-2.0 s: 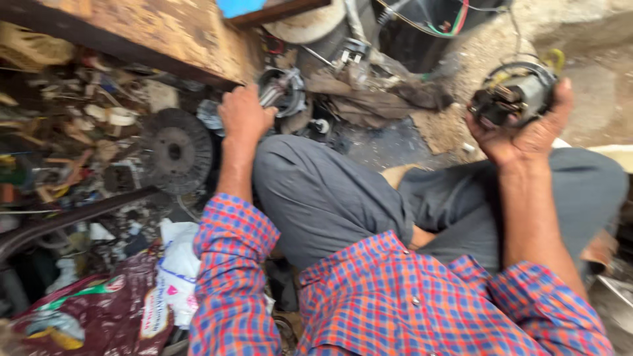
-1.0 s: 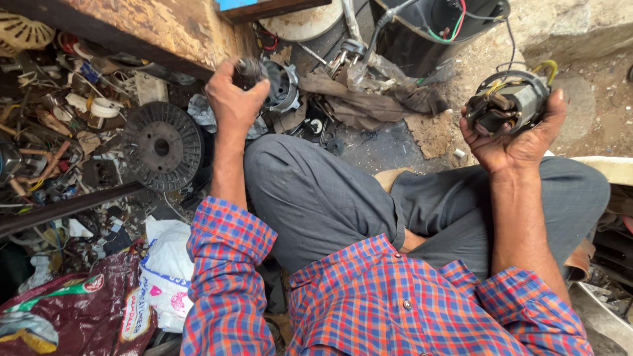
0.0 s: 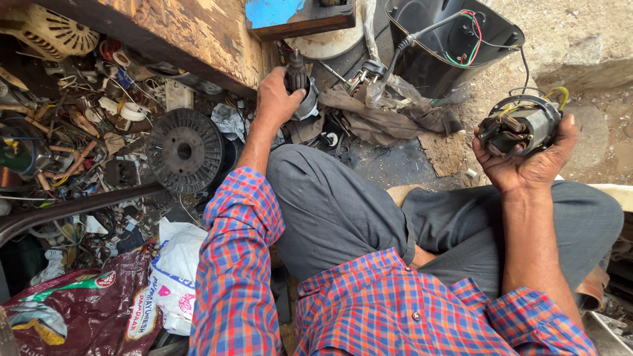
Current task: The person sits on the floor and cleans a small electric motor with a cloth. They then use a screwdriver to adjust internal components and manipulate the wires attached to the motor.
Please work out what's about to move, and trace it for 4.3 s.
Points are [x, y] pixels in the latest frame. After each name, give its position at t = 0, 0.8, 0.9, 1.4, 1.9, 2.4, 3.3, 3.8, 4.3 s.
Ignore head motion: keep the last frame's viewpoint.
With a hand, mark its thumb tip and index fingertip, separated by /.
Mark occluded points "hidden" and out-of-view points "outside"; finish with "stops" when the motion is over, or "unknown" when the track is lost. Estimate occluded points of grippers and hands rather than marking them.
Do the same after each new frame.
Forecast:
motor rotor with shaft: [296, 75] [304, 74] [300, 74] [288, 72] [293, 72] [290, 66] [131, 124] hidden hidden
left hand: [301, 91]/[287, 74] [304, 93]/[291, 73] [306, 92]/[288, 75] [298, 74]/[281, 77] [305, 78]/[280, 71] [303, 78]/[284, 70] [132, 115]/[127, 111] [111, 20]/[97, 5] [86, 26]/[85, 10]
right hand: [578, 123]/[520, 105] [574, 126]/[515, 111] [574, 122]/[516, 110] [577, 121]/[516, 105] [574, 121]/[519, 105] [574, 117]/[521, 100] [558, 113]/[505, 104] [564, 111]/[506, 103] [555, 112]/[505, 107]

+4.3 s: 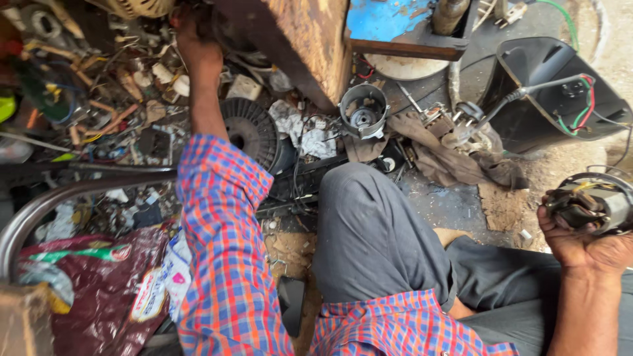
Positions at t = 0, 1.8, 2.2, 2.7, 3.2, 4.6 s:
electric motor stator with wires: [590, 206] [581, 200] [590, 213] [562, 198] [540, 204] [573, 227]
yellow screwdriver with green handle: hidden hidden hidden hidden [321, 240] [531, 275]
left hand: [201, 0]/outside [312, 284]/[294, 253] [338, 246]/[331, 223] [337, 235]/[332, 219] [315, 247]/[313, 246] [491, 294]/[507, 271]
right hand: outside/[581, 191] [613, 202]/[581, 189] outside/[577, 196] [631, 211]/[569, 179] [551, 181]/[542, 175] outside/[560, 204]

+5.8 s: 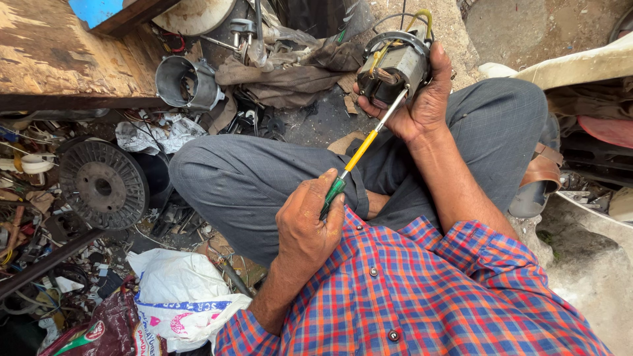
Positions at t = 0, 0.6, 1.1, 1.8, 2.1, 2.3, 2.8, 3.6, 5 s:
yellow screwdriver with green handle: [358, 155] [358, 155] [355, 155] [351, 159] [346, 157] [342, 153] [349, 151] stops
left hand: [340, 196]/[335, 172] [340, 196]/[333, 171] [338, 196]/[333, 168] [333, 195]/[330, 168] [322, 196]/[326, 169] [309, 194]/[319, 166] [320, 190]/[331, 165] [327, 186]/[316, 165] [328, 185]/[319, 164]
right hand: [448, 50]/[378, 51] [445, 52]/[376, 53] [443, 52]/[377, 50] [441, 52]/[379, 48] [437, 53]/[381, 44] [431, 54]/[382, 47] [441, 47]/[378, 47] stops

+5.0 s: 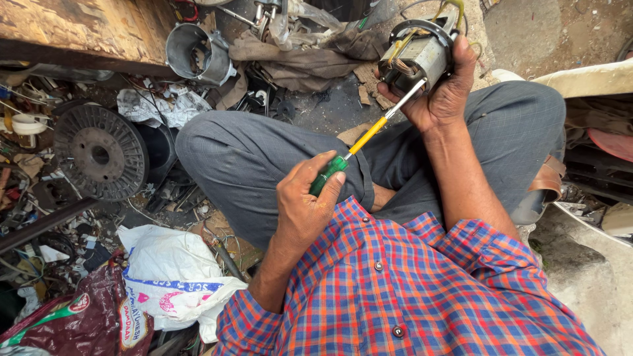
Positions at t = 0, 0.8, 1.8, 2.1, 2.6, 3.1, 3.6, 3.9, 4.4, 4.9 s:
electric motor stator with wires: [416, 57] [408, 60] [428, 49] [422, 52] [417, 52] [416, 50] [403, 58] [393, 71] stops
yellow screwdriver with green handle: [364, 139] [349, 135] [343, 132] [340, 133] [341, 134] [337, 131] [336, 132] [338, 133] [341, 131] [344, 133]
left hand: [341, 173]/[334, 151] [336, 172]/[335, 140] [327, 174]/[323, 142] [328, 168]/[317, 140] [319, 161]/[319, 148] [316, 159]/[314, 146] [314, 157]/[322, 153] [319, 143]/[321, 153] [323, 142]/[323, 162] [336, 147]/[325, 153]
right hand: [470, 43]/[403, 35] [451, 44]/[402, 42] [488, 35]/[406, 34] [480, 35]/[402, 32] [473, 34]/[401, 29] [473, 34]/[400, 31] [445, 34]/[389, 42] [421, 41]/[383, 56] [417, 41]/[384, 63] [416, 44]/[385, 63]

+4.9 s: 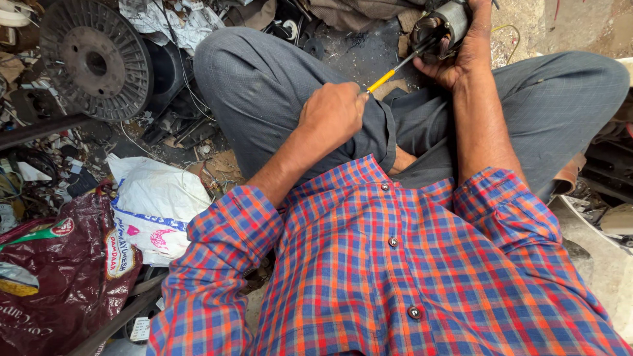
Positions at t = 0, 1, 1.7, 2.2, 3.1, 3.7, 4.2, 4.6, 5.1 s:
electric motor stator with wires: [441, 29] [445, 30] [441, 26] [439, 28] outside outside outside outside outside
yellow screwdriver with green handle: [378, 83] [379, 75] [377, 73] [381, 61] [402, 47] [398, 64] [392, 60] [386, 68] [377, 69]
left hand: [366, 97]/[352, 104] [367, 79]/[361, 80] [363, 85]/[352, 76] [361, 86]/[358, 85] [362, 96]/[360, 64] [365, 100]/[359, 74] [359, 96]/[354, 75] [361, 104]/[360, 75] [353, 107]/[358, 74]
right hand: outside/[432, 16] outside/[436, 14] outside/[435, 11] outside/[430, 14] outside outside outside outside outside

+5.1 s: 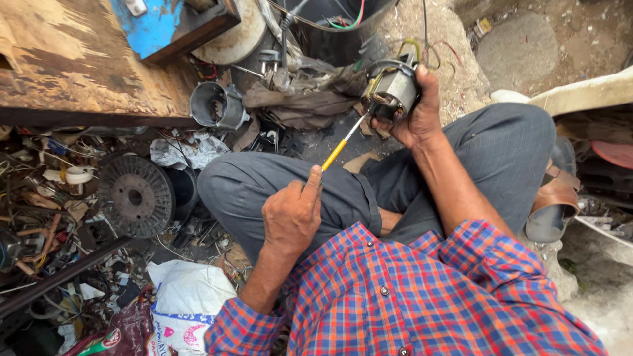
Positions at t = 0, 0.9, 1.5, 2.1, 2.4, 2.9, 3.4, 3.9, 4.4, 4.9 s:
electric motor stator with wires: [392, 90] [391, 90] [389, 92] [387, 91] [387, 95] [394, 88] [435, 73] [393, 91] [371, 108] [366, 113]
yellow screwdriver with green handle: [331, 159] [359, 157] [357, 156] [355, 163] [350, 162] [317, 109] [332, 123] [312, 135] [294, 147] [294, 147]
left hand: [321, 191]/[317, 167] [342, 198]/[346, 171] [336, 197]/[344, 172] [341, 187]/[340, 168] [335, 188]/[331, 166] [301, 150]/[294, 134] [316, 137]/[313, 132] [361, 132]/[349, 91] [361, 128]/[363, 117] [330, 114]/[327, 93]
right hand: [431, 67]/[382, 73] [429, 66]/[375, 78] [427, 67]/[375, 79] [418, 68]/[376, 76] [417, 70]/[378, 78] [441, 63]/[378, 74] [492, 55]/[416, 61] [383, 115]/[396, 70] [359, 141]/[384, 77] [379, 134]/[390, 93]

